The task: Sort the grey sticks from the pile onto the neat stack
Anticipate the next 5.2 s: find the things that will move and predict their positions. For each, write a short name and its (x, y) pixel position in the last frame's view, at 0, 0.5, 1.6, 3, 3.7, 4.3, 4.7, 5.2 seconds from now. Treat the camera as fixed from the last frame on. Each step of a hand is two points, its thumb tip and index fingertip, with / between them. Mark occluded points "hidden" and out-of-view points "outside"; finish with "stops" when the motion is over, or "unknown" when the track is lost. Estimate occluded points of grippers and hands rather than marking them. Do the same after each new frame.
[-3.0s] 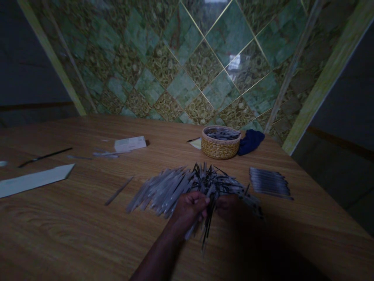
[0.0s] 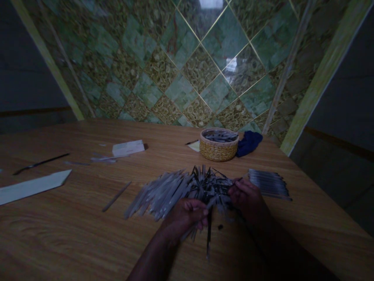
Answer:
grey translucent stick sleeve: (212, 203) (213, 205) (205, 199) (216, 211) (215, 215) (214, 213) (214, 213) (216, 216)
left hand: (210, 212)/(209, 215) (213, 214)/(210, 221) (205, 202)/(206, 204) (213, 218)/(211, 225) (212, 220)/(209, 228) (211, 219)/(207, 229) (212, 218)/(209, 228) (213, 224)/(210, 230)
right hand: (235, 183)/(235, 184) (231, 187)/(231, 189) (220, 211)/(219, 210) (227, 206)/(225, 204) (222, 208)/(222, 209) (221, 208)/(221, 212) (221, 209)/(220, 208) (220, 205)/(229, 221)

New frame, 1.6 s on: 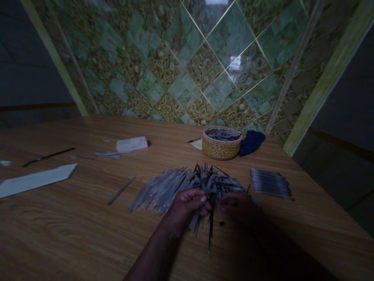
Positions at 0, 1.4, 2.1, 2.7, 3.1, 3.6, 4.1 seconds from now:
grey translucent stick sleeve: (208, 195) (218, 207) (217, 211) (217, 209) (217, 209) (219, 213) (219, 215)
left hand: (208, 198)/(209, 200) (216, 214)/(214, 221) (214, 216)/(211, 224) (214, 215)/(210, 225) (215, 213)/(212, 223) (215, 220)/(213, 226) (217, 220)/(212, 228)
right hand: (222, 208)/(221, 207) (229, 203)/(228, 201) (224, 205)/(225, 206) (223, 205)/(223, 209) (224, 205)/(222, 205) (222, 202)/(231, 217) (225, 203)/(234, 216)

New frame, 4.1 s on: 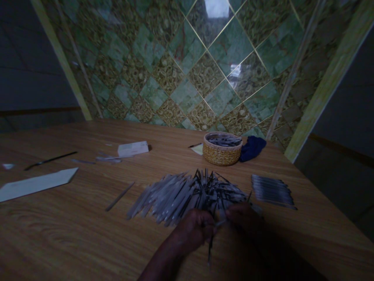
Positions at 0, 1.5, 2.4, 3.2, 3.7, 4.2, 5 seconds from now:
grey translucent stick sleeve: (220, 223) (220, 216) (219, 204) (270, 177) hidden hidden hidden
left hand: (217, 229)/(213, 237) (215, 223)/(215, 229) (212, 211)/(205, 218) (212, 210)/(208, 219) (205, 208)/(203, 219) (203, 213)/(203, 220) (188, 214)/(191, 218)
right hand: (226, 211)/(236, 225) (226, 208)/(232, 220) (226, 205)/(224, 199) (273, 177)/(272, 180) (268, 183)/(264, 184) (230, 216)/(232, 220) (227, 229)/(226, 222)

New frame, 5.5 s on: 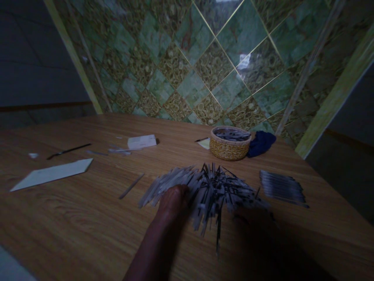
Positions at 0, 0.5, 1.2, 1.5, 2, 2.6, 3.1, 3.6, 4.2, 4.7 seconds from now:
grey translucent stick sleeve: hidden hidden hidden (195, 182) (201, 185) (204, 189) (207, 191) (211, 192) (216, 199) (217, 199)
left hand: (186, 197)/(189, 199) (182, 198)/(184, 195) (184, 199)/(186, 201) (192, 193)/(192, 199) (205, 195)/(202, 195) (207, 198)/(203, 199) (209, 200)/(206, 200) (211, 206)/(208, 206) (214, 214)/(213, 214) (216, 212)/(214, 212)

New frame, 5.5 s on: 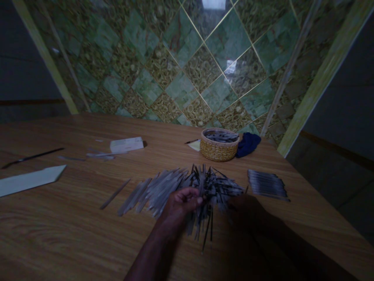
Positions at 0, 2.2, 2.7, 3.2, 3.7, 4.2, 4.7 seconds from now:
grey translucent stick sleeve: (201, 188) (208, 195) (219, 213) (222, 212) (223, 207) (224, 213) (220, 216)
left hand: (204, 200)/(201, 198) (212, 202)/(209, 199) (222, 221)/(215, 221) (223, 226)/(217, 227) (225, 230)/(229, 230) (228, 234)/(238, 241) (229, 234)/(239, 241)

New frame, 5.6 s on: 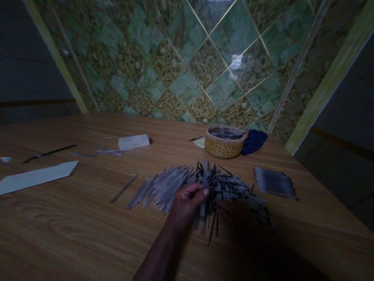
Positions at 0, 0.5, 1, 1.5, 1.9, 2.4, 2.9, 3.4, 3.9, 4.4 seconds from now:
grey translucent stick sleeve: (205, 183) (211, 186) (215, 186) (225, 197) (226, 199) (224, 202) (226, 205) (224, 204) stops
left hand: (209, 192)/(207, 195) (215, 197)/(213, 199) (215, 199)/(214, 200) (221, 210)/(218, 217) (220, 212)/(218, 218) (218, 210)/(214, 220) (218, 214)/(214, 222) (219, 214)/(213, 222) (221, 212)/(214, 220) (215, 210)/(210, 217)

